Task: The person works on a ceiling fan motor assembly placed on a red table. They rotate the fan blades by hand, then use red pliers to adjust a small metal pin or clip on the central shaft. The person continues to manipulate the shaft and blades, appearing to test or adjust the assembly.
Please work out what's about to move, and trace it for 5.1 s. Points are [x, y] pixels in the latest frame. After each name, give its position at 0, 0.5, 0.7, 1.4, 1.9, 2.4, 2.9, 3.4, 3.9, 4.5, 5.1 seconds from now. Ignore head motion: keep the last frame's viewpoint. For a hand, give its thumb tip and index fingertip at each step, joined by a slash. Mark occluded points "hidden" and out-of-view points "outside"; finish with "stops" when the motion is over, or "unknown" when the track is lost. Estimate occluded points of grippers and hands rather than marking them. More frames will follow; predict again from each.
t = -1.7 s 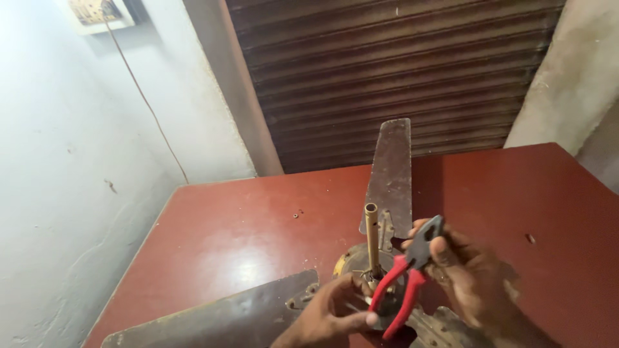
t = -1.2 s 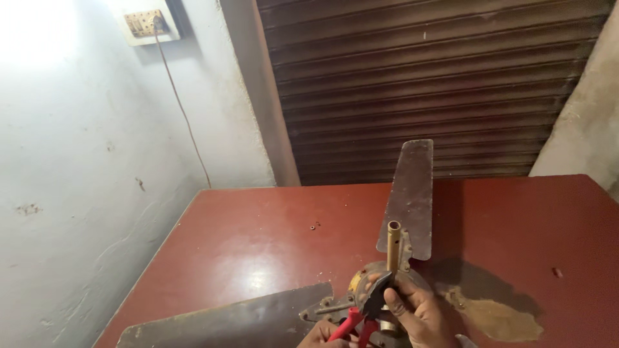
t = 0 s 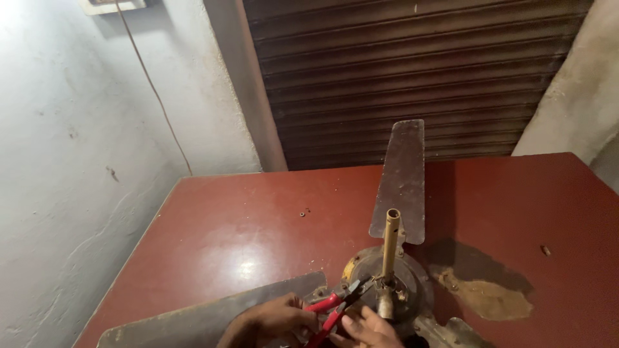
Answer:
red-handled pliers: [335, 307] [339, 303] [338, 301] [337, 299] [332, 299] [333, 298] [335, 293] stops
left hand: [313, 325]/[308, 334] [321, 318]/[317, 329] [320, 316]/[322, 323] [321, 315]/[314, 323] [318, 317]/[311, 322] [325, 312]/[322, 318] [323, 312]/[315, 319] [325, 311]/[318, 316] [325, 310]/[318, 308] [331, 301]/[319, 302] [329, 305]/[315, 292]
right hand: [349, 316]/[345, 299] [346, 315]/[347, 295] [346, 314]/[346, 295] [343, 312]/[345, 292] [342, 289]/[342, 291] [342, 285]/[339, 291] [383, 304]/[375, 309] [392, 271]/[385, 271] stops

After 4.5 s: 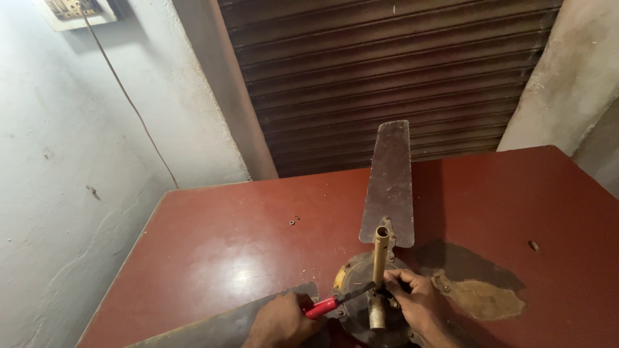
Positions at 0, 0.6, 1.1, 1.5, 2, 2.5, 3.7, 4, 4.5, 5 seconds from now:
left hand: [324, 316]/[312, 316] [322, 320]/[308, 306] [325, 314]/[307, 293] [323, 314]/[304, 287] [324, 323]/[307, 287] [316, 334]/[313, 320] [314, 337]/[327, 335] [314, 336]/[327, 333] stops

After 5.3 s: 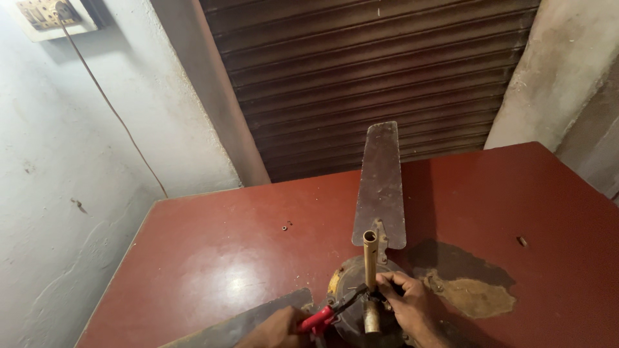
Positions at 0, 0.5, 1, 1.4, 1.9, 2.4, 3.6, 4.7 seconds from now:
left hand: [308, 340]/[311, 332] [322, 322]/[315, 294] [322, 317]/[310, 289] [316, 313]/[309, 289] [316, 316]/[309, 292] [326, 319]/[311, 297] [317, 345]/[323, 326] outside

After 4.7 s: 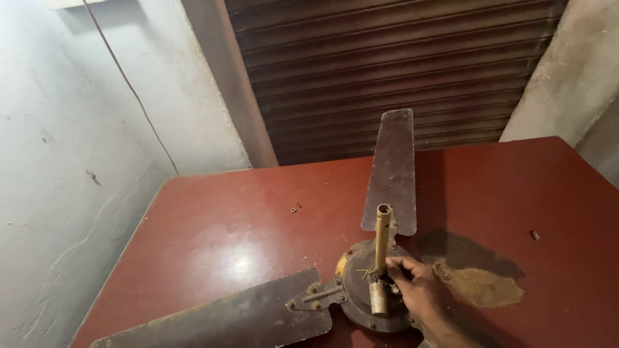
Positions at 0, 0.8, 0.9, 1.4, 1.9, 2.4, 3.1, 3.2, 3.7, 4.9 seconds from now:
left hand: outside/[333, 334] outside/[332, 343] outside/[331, 345] outside outside [383, 274]/[374, 258] [377, 272]/[373, 262] [376, 271]/[370, 262] [375, 271]/[372, 270] [372, 281]/[369, 274]

